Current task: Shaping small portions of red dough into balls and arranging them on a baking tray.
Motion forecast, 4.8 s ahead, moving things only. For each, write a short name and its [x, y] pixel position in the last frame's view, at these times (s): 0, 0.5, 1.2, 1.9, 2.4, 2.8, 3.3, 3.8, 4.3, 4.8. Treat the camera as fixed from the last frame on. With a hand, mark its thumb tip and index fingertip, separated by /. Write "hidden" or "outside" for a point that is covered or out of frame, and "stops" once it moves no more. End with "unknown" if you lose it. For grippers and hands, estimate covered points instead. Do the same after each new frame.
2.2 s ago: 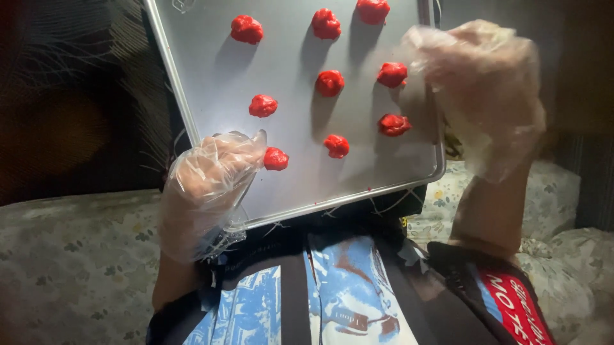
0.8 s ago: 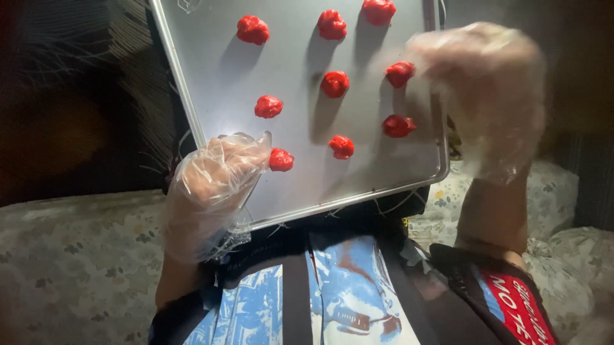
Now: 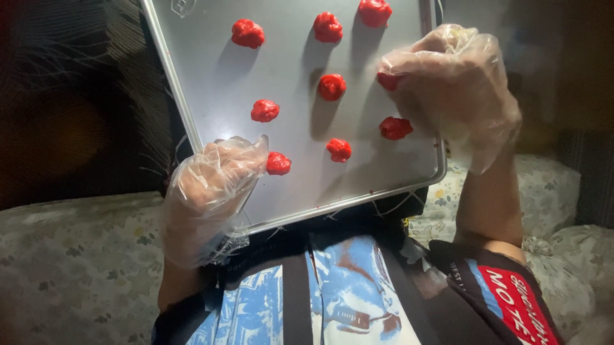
left hand: [228, 148]/[246, 148] [250, 149]/[256, 141] [240, 155]/[256, 141] [224, 156]/[237, 158] [224, 158]/[235, 170] [218, 165]/[236, 175] [217, 152]/[238, 152] [222, 152]/[240, 151] [217, 152]/[235, 158] [224, 148]/[232, 161]
right hand: [394, 76]/[395, 72] [440, 78]/[444, 80] [452, 146]/[431, 150] [444, 78]/[436, 77] [450, 76]/[457, 97] [455, 130]/[439, 131] [431, 60]/[435, 60] [500, 45]/[472, 42] [442, 56]/[426, 53] [456, 85]/[424, 70]

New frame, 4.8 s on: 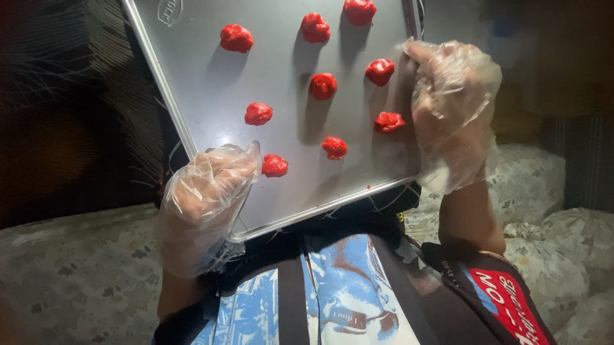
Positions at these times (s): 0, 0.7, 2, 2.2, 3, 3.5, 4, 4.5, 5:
left hand: [212, 156]/[221, 168] [208, 165]/[227, 168] [215, 157]/[230, 148] [223, 156]/[233, 149] [224, 157]/[229, 157] [214, 158]/[226, 156] [227, 157]/[235, 149] [213, 160]/[232, 154] [229, 160]/[234, 149]
right hand: [440, 78]/[407, 65] [413, 33]/[412, 23] [371, 23]/[344, 8] [361, 18]/[342, 9] [390, 43]/[348, 9] [347, 15]/[354, 12] outside/[361, 6] [378, 38]/outside outside

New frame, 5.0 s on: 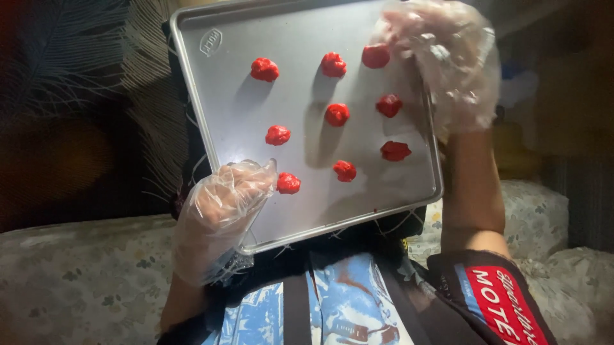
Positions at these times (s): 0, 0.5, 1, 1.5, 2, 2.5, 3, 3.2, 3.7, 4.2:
left hand: [255, 172]/[260, 162] [259, 174]/[267, 162] [258, 171]/[263, 162] [256, 173]/[258, 164] [256, 173]/[263, 165] [260, 170]/[257, 167] [260, 172]/[262, 167] [253, 173]/[253, 178] [262, 172]/[260, 169] [261, 169]/[256, 171]
right hand: [405, 36]/[398, 32] [385, 49]/[397, 43] [374, 66]/[381, 50] [377, 55]/[380, 47] [374, 39]/[367, 32] [366, 64]/[364, 53] [376, 46]/[392, 58] [379, 42]/[384, 33] [371, 37]/[376, 53] [377, 104]/[322, 64]

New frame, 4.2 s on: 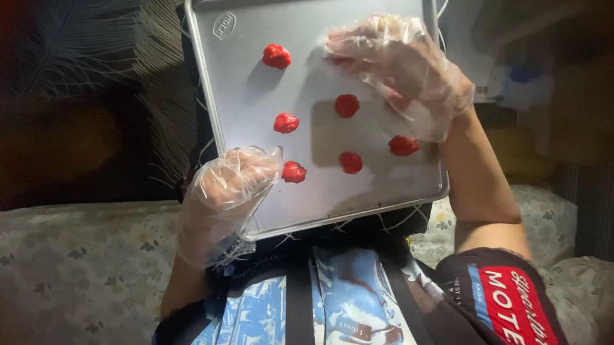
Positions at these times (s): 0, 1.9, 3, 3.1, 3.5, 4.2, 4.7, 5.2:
left hand: [268, 156]/[263, 158] [264, 154]/[267, 154] [266, 159]/[271, 157] [268, 160]/[274, 157] [259, 158]/[272, 152] [267, 161]/[271, 152] [261, 159]/[269, 152] [266, 170]/[271, 157]
right hand: [389, 95]/[336, 51] [449, 28]/outside [369, 29]/[375, 21] [386, 67]/[380, 51] [384, 30]/[388, 43] [386, 24]/[386, 42] [375, 50]/[378, 54] [377, 56]/[342, 24]

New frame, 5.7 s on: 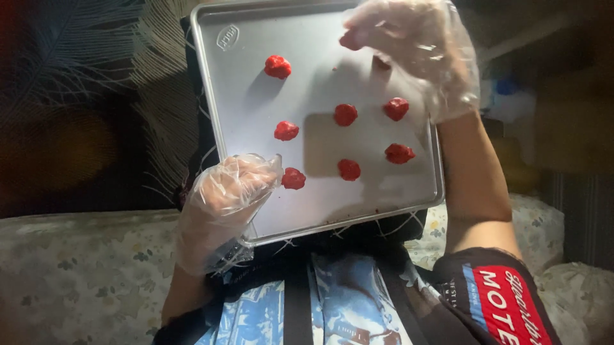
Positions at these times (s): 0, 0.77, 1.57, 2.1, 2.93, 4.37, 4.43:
red dough ball: [352, 39] [366, 19] [337, 61] [337, 61] [338, 51] [328, 59] [329, 54]
left hand: [268, 174]/[275, 167] [270, 171]/[274, 161] [270, 178]/[276, 162] [259, 163]/[265, 156] [265, 178]/[266, 171] [248, 67]/[264, 45] [263, 61]/[274, 44]
right hand: [402, 49]/[356, 24] [376, 30]/[380, 32] [445, 99]/[379, 14] [409, 15]/[407, 8] [337, 57]/[332, 63] [338, 66]/[315, 39] [330, 71]/[309, 39]

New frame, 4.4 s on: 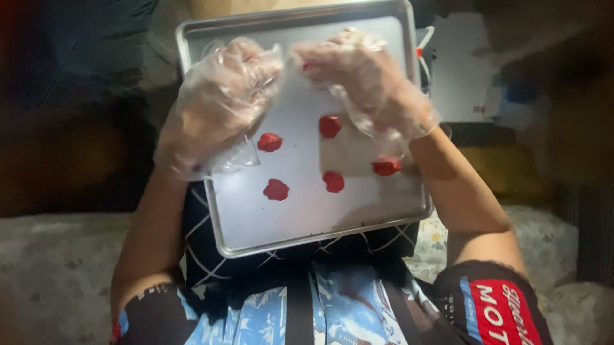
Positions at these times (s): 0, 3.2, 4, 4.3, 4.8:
left hand: [242, 76]/[252, 59] [298, 43]/[275, 45] [266, 38]/[251, 45] [249, 38]/[237, 57] [257, 33]/[244, 53]
right hand: [315, 83]/[294, 52] [386, 37]/[372, 32] [377, 65]/[378, 44] [373, 69]/[378, 55] [396, 74]/[390, 57]

